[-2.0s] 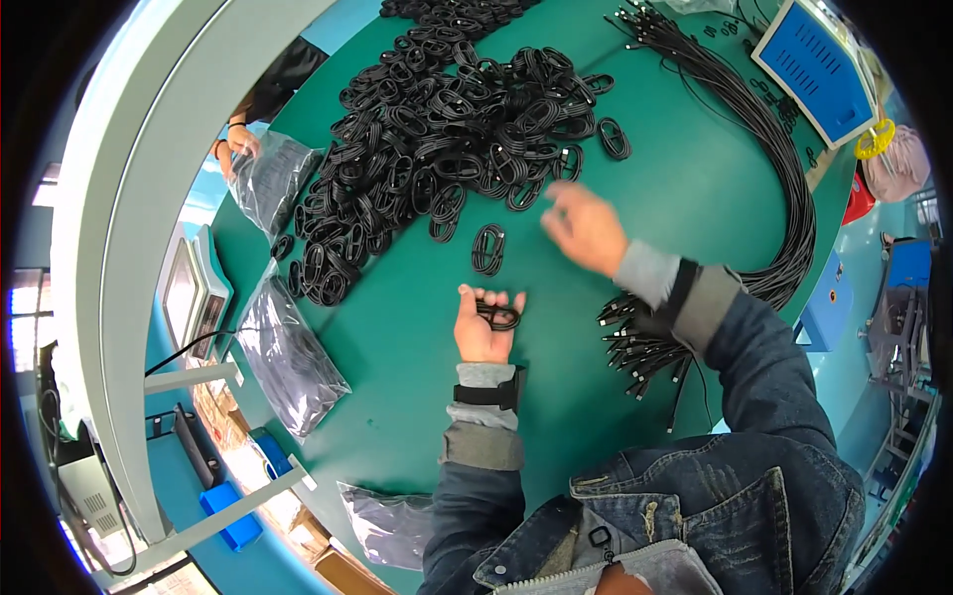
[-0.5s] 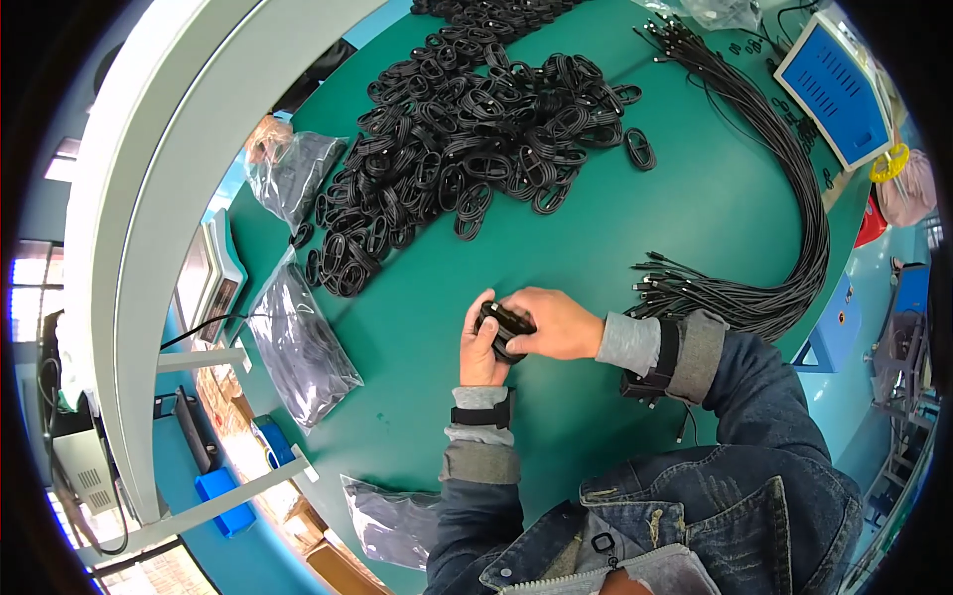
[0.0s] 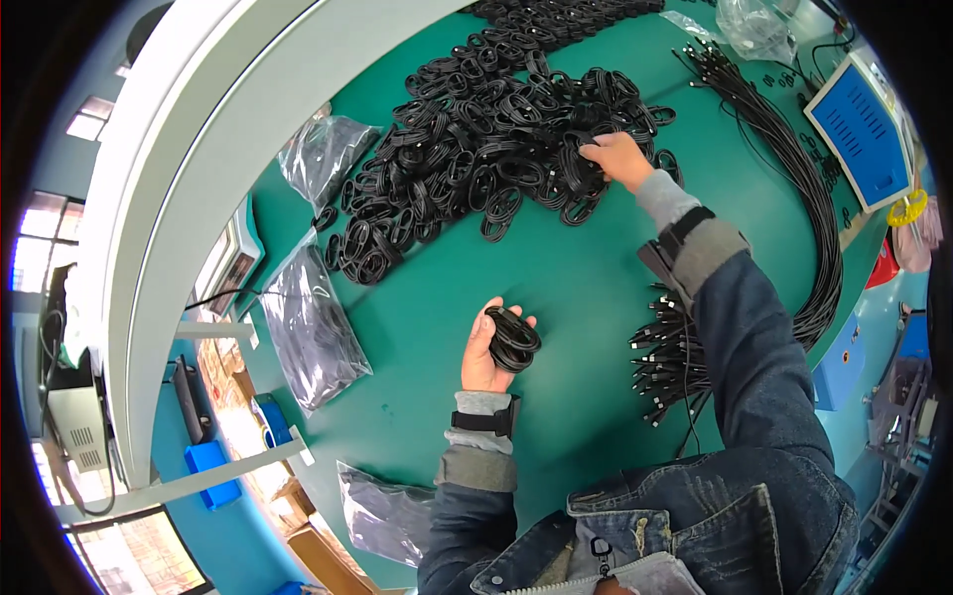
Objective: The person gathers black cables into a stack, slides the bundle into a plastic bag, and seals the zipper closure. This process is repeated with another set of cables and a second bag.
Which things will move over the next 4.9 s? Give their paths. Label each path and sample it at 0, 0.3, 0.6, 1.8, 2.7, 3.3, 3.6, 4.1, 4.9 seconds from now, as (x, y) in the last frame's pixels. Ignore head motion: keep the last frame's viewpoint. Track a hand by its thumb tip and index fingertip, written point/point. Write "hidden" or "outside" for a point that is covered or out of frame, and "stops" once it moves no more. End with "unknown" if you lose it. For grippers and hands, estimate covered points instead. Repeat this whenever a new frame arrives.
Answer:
stack of coiled black cables: (512, 339) (525, 349) (520, 395) (523, 472) (528, 448) (535, 445) (531, 450) (513, 543) (455, 506)
clear zip bag of cables: (390, 515) (390, 515) (390, 515) (390, 515) (390, 515) (390, 515) (390, 515) (418, 528) (414, 527)
left hand: (481, 319)/(496, 302) (494, 326)/(510, 308) (478, 375)/(508, 355) (497, 463)/(508, 439) (505, 432)/(511, 418) (524, 430)/(511, 403) (536, 471)/(505, 449) (476, 549)/(468, 549) (488, 551)/(486, 552)
right hand: (572, 155)/(581, 156) (580, 235)/(557, 241) (561, 343)/(536, 314) (565, 325)/(538, 302) (536, 478)/(528, 422) (537, 467)/(526, 422) (545, 454)/(535, 419) (532, 557)/(501, 528) (475, 514)/(466, 485)

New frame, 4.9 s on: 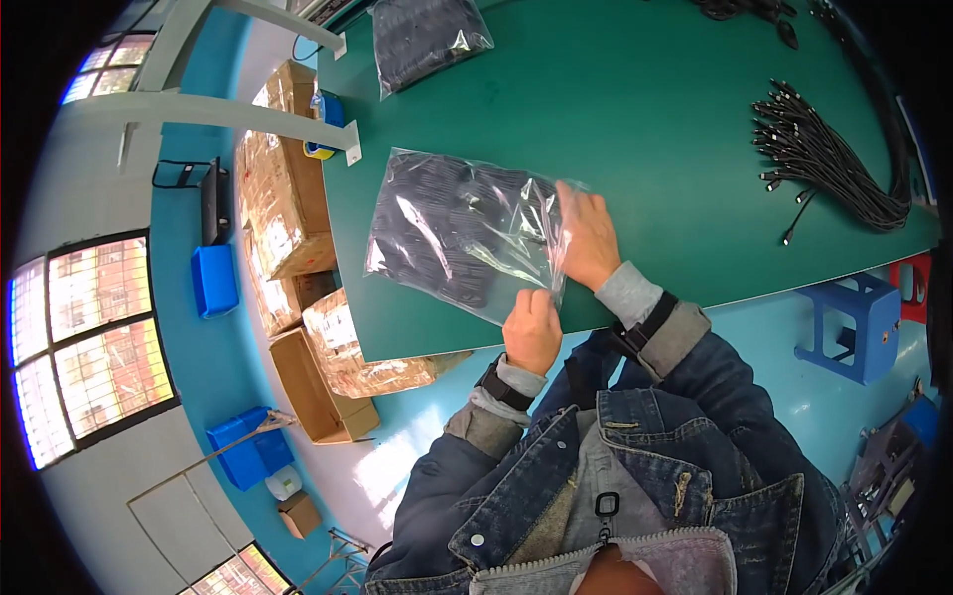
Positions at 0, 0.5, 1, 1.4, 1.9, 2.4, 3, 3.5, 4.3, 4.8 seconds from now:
stack of coiled black cables: hidden hidden hidden hidden hidden hidden hidden hidden (699, 48) (673, 68)
clear zip bag of cables: (466, 232) (473, 231) (471, 231) (473, 227) (470, 230) (465, 234) (442, 233) (443, 242) (447, 225) (447, 225)
left hand: (547, 301)/(545, 298) (544, 315)/(532, 306) (561, 293)/(552, 278) (555, 280)/(551, 278) (557, 292)/(553, 292) (553, 299)/(546, 295) (541, 292)/(532, 289) (530, 296)/(518, 298) (674, 19)/(688, 32) (653, 35)/(666, 49)
right hand: (547, 244)/(560, 182) (538, 252)/(552, 184) (534, 255)/(556, 182) (547, 247)/(564, 191) (542, 236)/(559, 185) (544, 249)/(555, 212) (522, 244)/(533, 215) (582, 178)/(588, 175) (712, 65)/(714, 59) (704, 46)/(715, 42)

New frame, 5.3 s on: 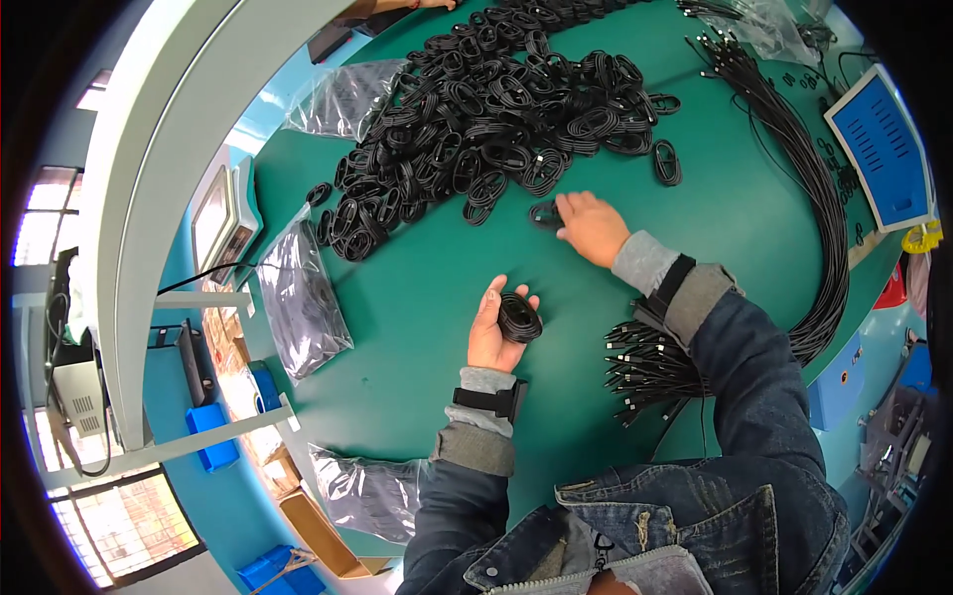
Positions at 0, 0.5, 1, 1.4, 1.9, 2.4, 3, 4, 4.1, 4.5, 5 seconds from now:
stack of coiled black cables: (518, 318) (510, 317) (501, 318) (487, 341) (475, 352) (514, 417) (519, 462) (517, 469) (515, 469) (517, 467) (512, 459)
left hand: (483, 290)/(503, 282) (479, 295)/(490, 282) (472, 307)/(480, 285) (463, 332)/(471, 309) (450, 342)/(466, 318) (501, 394)/(510, 384) (497, 455)/(503, 446) (509, 465)/(509, 443) (510, 463)/(511, 444) (511, 444)/(509, 427) (460, 517)/(432, 518)
right hand: (550, 236)/(561, 203) (519, 197)/(553, 167) (515, 324)/(494, 288) (479, 194)/(489, 163) (505, 358)/(471, 356) (523, 414)/(521, 384) (511, 485)/(523, 443) (517, 474)/(522, 453) (512, 472)/(515, 452) (511, 484)/(516, 456) (519, 469)/(515, 447)

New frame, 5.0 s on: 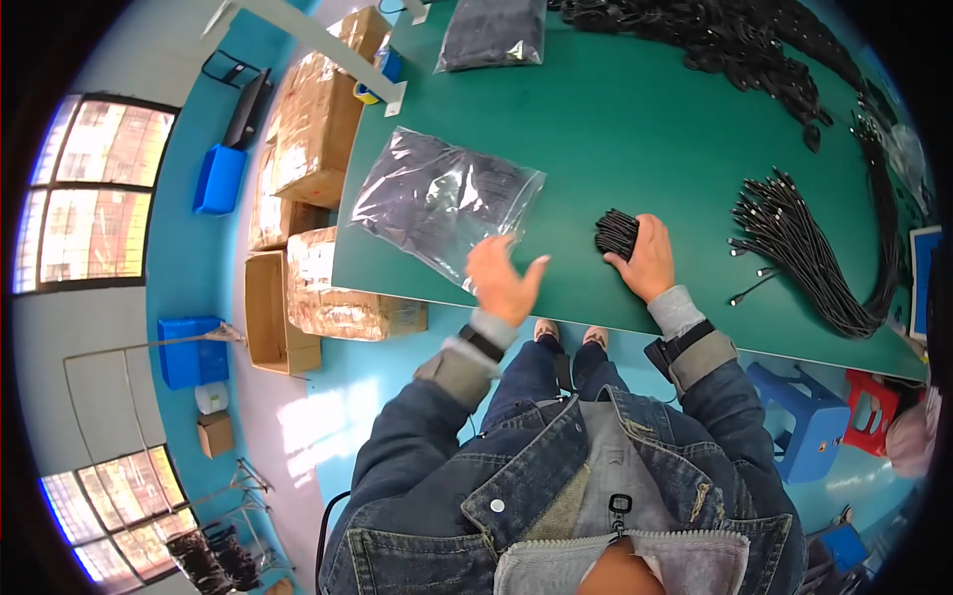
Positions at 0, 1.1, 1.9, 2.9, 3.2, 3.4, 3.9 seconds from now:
stack of coiled black cables: (618, 235) (474, 244) (471, 256) (464, 258) (466, 259) (466, 258) hidden
left hand: (535, 258)/(509, 238) (492, 295)/(489, 294) (490, 301)/(486, 298) stops
right hand: (610, 256)/(636, 218) (485, 279)/(493, 220) (492, 257)/(494, 242) (480, 265)/(483, 259) (487, 260)/(491, 252) (485, 253)/(490, 245) (477, 282)/(485, 278)

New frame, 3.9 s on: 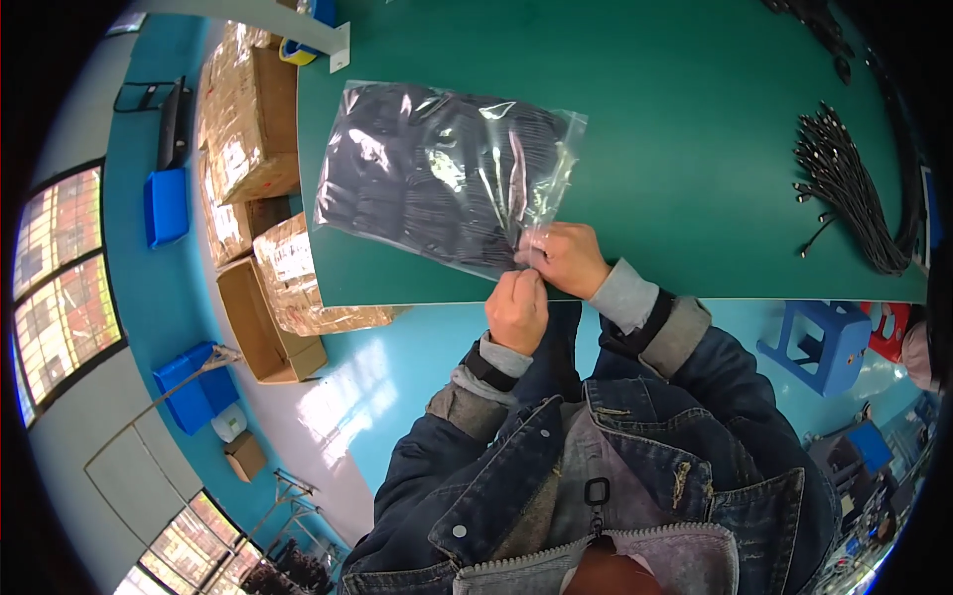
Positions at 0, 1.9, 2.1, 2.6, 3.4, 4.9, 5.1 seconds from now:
clear zip bag of cables: (444, 177) (478, 143) (466, 136) (455, 134) (454, 137) (450, 132) (446, 133)
left hand: (541, 278)/(539, 275) (534, 64)/(529, 71) (539, 67)/(532, 74) (536, 58)/(534, 69) stops
right hand: (525, 257)/(534, 250) (532, 98)/(532, 106) (537, 95)/(536, 106) (533, 126)/(534, 143) (537, 98)/(542, 113) (532, 78)/(533, 86) (533, 77)/(535, 84)

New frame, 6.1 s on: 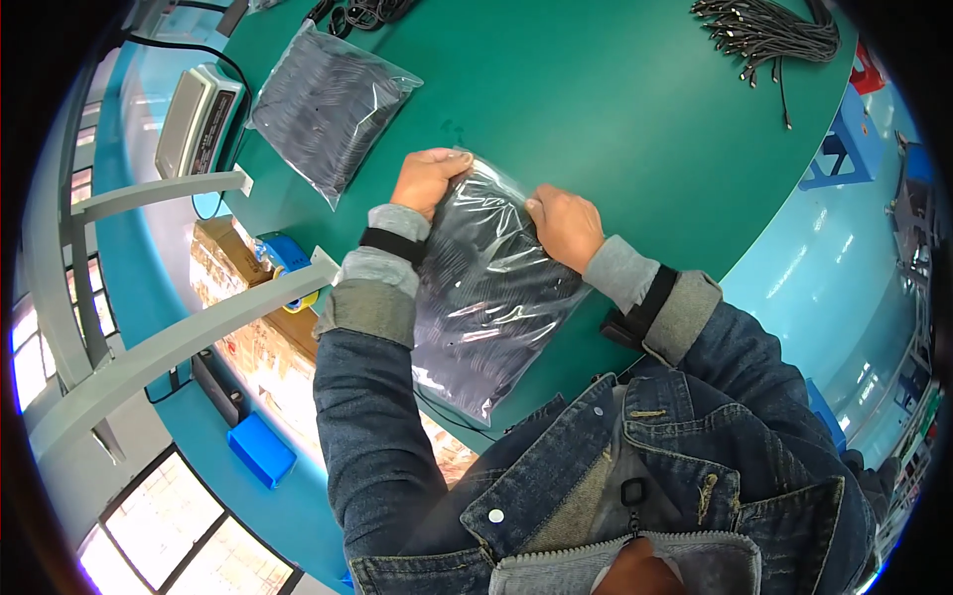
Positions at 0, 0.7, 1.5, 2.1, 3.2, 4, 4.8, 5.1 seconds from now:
right hand: (527, 199)/(537, 194) (529, 199)/(531, 209) (506, 177)/(515, 183) (581, 236)/(587, 245) (524, 192)/(535, 194) (515, 194)/(521, 199) (533, 203)/(541, 210) (549, 211)/(554, 217)

